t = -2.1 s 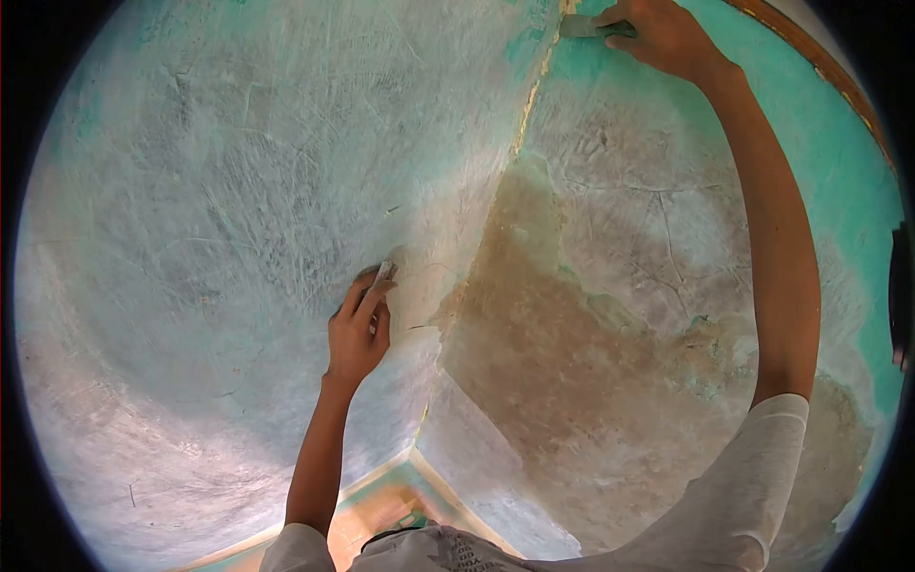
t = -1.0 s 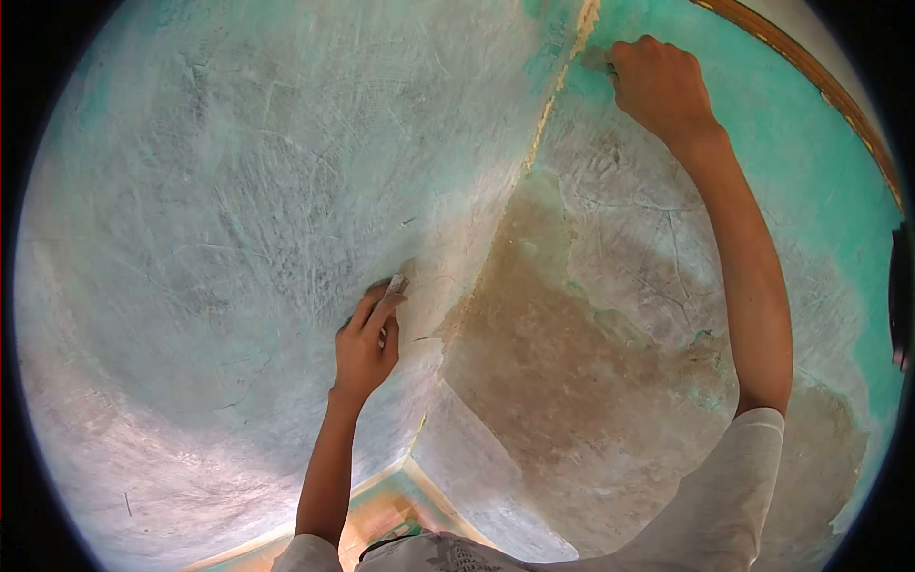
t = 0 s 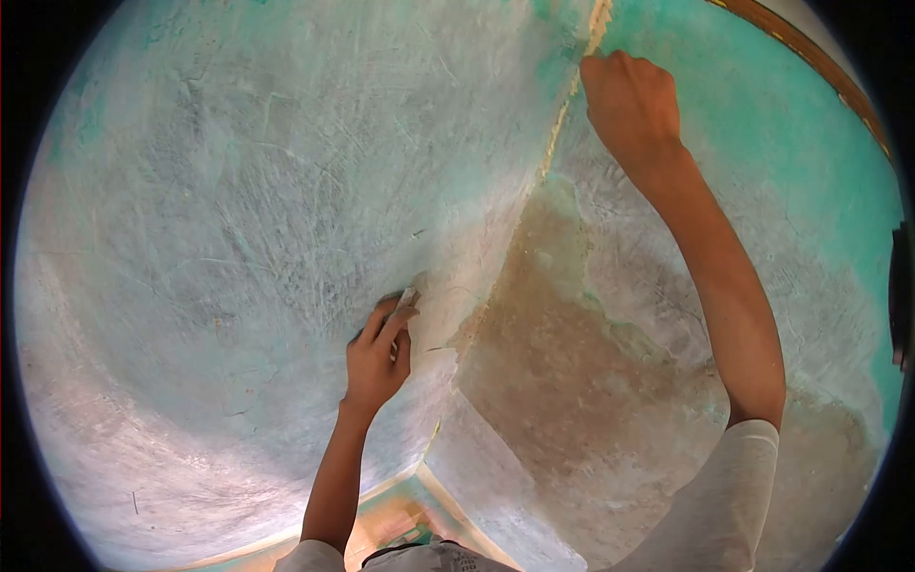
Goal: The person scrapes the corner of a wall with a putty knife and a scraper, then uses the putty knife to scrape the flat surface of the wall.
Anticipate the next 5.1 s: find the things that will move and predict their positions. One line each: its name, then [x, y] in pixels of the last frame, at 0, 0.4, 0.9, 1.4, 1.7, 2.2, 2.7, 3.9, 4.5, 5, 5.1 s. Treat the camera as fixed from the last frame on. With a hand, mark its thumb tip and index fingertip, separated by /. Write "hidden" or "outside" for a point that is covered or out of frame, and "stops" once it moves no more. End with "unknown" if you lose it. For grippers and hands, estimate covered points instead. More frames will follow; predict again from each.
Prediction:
green-handled putty knife: [621, 78] [633, 91] [614, 85] [590, 88] [587, 85] [596, 92] [587, 77] [584, 81] [586, 77] [592, 100] [593, 104]
right hand: [606, 87]/[605, 87] [639, 114]/[644, 95] [615, 111]/[627, 86] [570, 128]/[600, 93] [563, 123]/[597, 91] [573, 141]/[600, 110] [566, 121]/[590, 93] [572, 129]/[587, 103] [578, 127]/[593, 103] [587, 141]/[601, 111] [587, 145]/[600, 116]

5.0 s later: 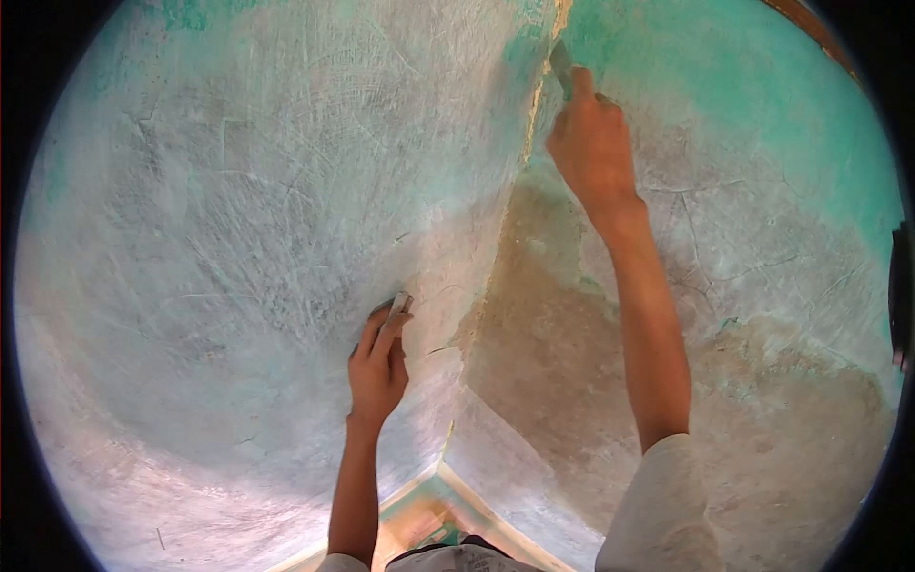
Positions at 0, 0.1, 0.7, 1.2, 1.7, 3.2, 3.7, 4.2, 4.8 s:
green-handled putty knife: [566, 76] [568, 80] [559, 62] [569, 56] [579, 60] [564, 75] [555, 60] [557, 76] [548, 59]
right hand: [566, 119]/[577, 86] [567, 123]/[577, 92] [557, 120]/[570, 86] [568, 98]/[578, 72] [596, 83]/[592, 74] [583, 99]/[585, 98] [574, 103]/[568, 74] [581, 120]/[576, 79] [575, 103]/[566, 73]

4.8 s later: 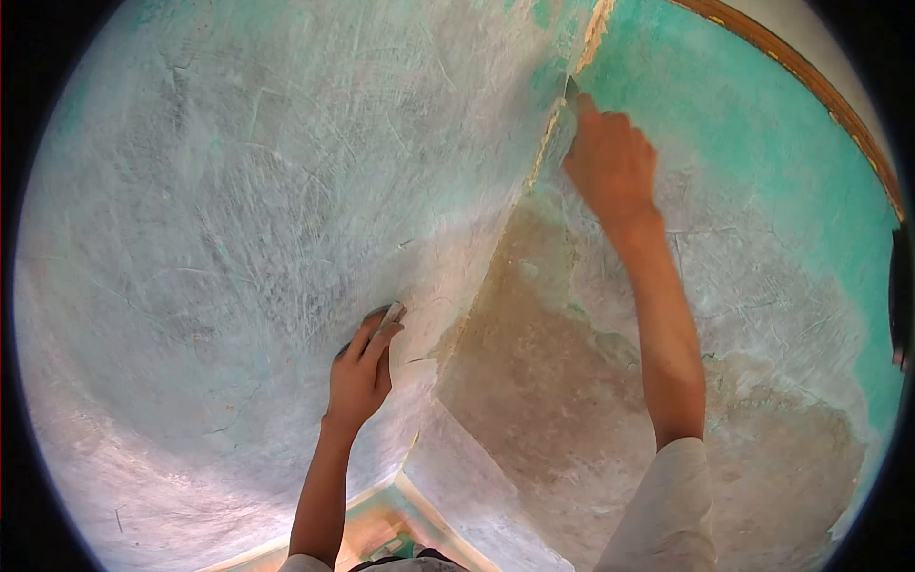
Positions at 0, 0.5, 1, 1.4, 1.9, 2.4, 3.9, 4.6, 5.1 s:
green-handled putty knife: [573, 93] [581, 100] [580, 106] [592, 106] [590, 110] [600, 108] [595, 69] [587, 52] [594, 57]
right hand: [591, 139]/[587, 108] [597, 133]/[598, 124] [600, 135]/[599, 133] [612, 132]/[611, 134] [606, 140]/[607, 134] [615, 136]/[615, 134] [607, 97]/[609, 85] [604, 88]/[604, 76] [612, 86]/[612, 72]

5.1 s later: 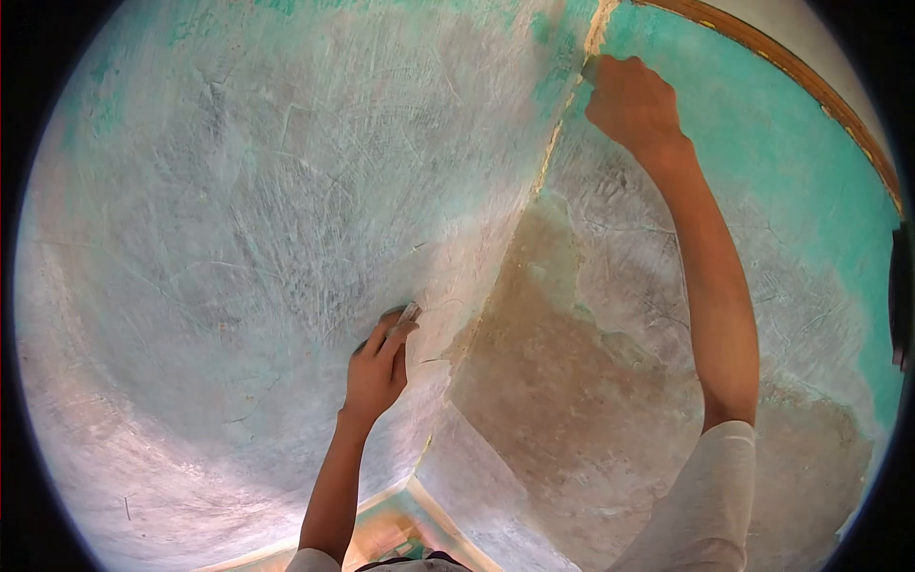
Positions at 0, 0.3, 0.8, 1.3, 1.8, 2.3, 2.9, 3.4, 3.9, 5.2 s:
green-handled putty knife: [590, 69] [597, 74] [607, 64] [605, 60] [632, 80] [592, 83] [601, 84] [600, 96] [606, 93] [601, 89]
small gray scraper: [407, 316] [408, 316] [407, 315] [407, 316] [408, 316] [410, 317] [418, 277] [406, 282] stops
left hand: [399, 345]/[412, 326] [400, 345]/[413, 326] [399, 345]/[412, 324] [400, 345]/[412, 326] [396, 344]/[413, 325] [401, 340]/[421, 326] [409, 306]/[432, 283] [401, 309]/[420, 289] stops
right hand: [607, 95]/[608, 82] [613, 89]/[615, 76] [623, 70]/[625, 52] [620, 68]/[623, 58] [633, 99]/[640, 77] [593, 109]/[602, 83] [595, 113]/[602, 83] [594, 116]/[595, 109] [604, 107]/[601, 104] [600, 106]/[598, 102]

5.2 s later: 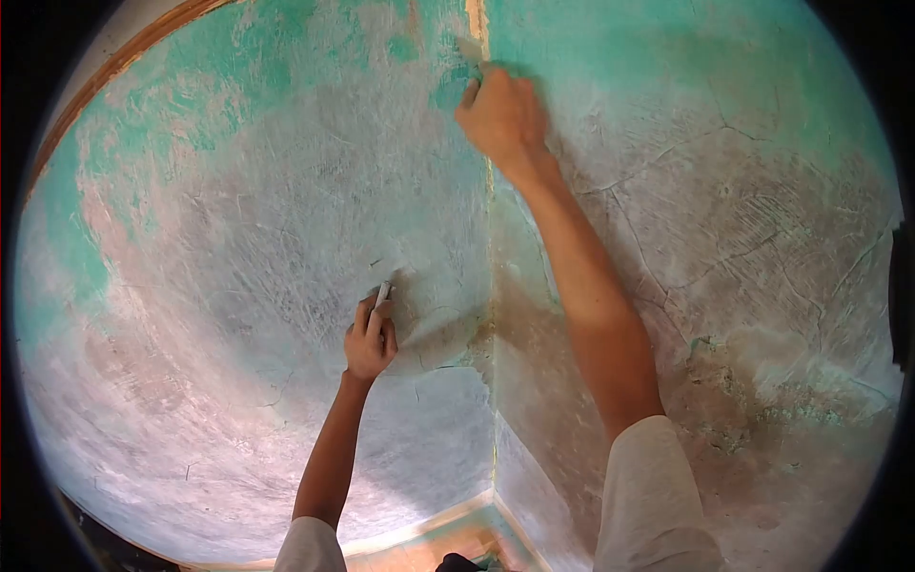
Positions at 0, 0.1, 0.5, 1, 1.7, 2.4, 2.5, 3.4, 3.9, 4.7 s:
green-handled putty knife: [475, 70] [480, 60] [479, 56] [469, 67] [474, 58] [481, 54] stops
right hand: [475, 88]/[487, 82] [477, 81]/[489, 76] [479, 79]/[484, 82] [469, 83]/[481, 75] [471, 71]/[483, 62] [477, 67]/[487, 61] [479, 66]/[488, 58] [476, 68]/[486, 64] [476, 71]/[485, 72] [475, 63]/[486, 55]

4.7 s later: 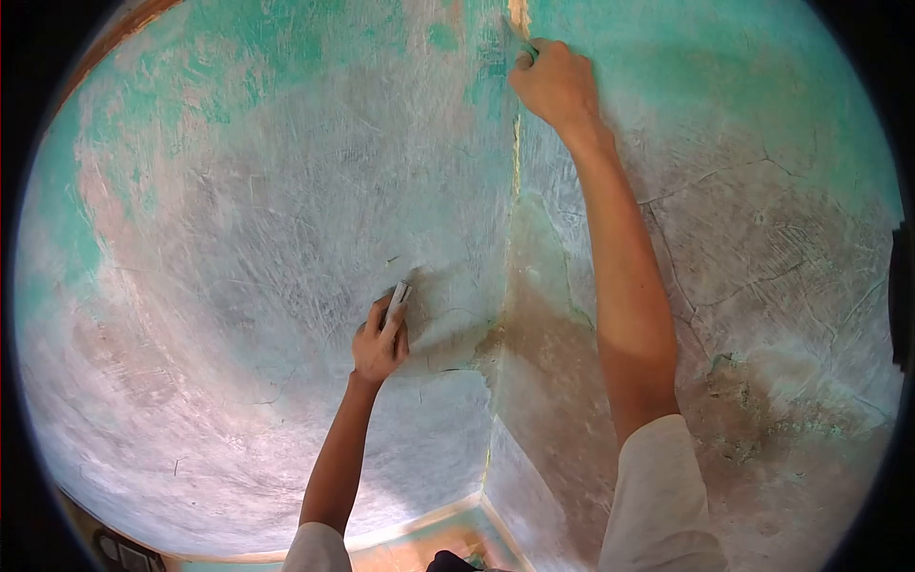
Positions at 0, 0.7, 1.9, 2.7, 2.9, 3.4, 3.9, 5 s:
green-handled putty knife: [526, 47] [524, 57] [512, 243] [514, 140] [504, 124] [501, 123] [504, 115] [507, 110]
left hand: [393, 319]/[403, 300] [394, 321]/[404, 300] [398, 323]/[402, 304] [380, 323]/[387, 313] stops
right hand: [520, 62]/[528, 55] [519, 68]/[527, 68] [507, 243]/[514, 216] [506, 157]/[525, 121] [497, 141]/[514, 109] [489, 137]/[509, 105] [490, 128]/[511, 99] [493, 123]/[515, 97]

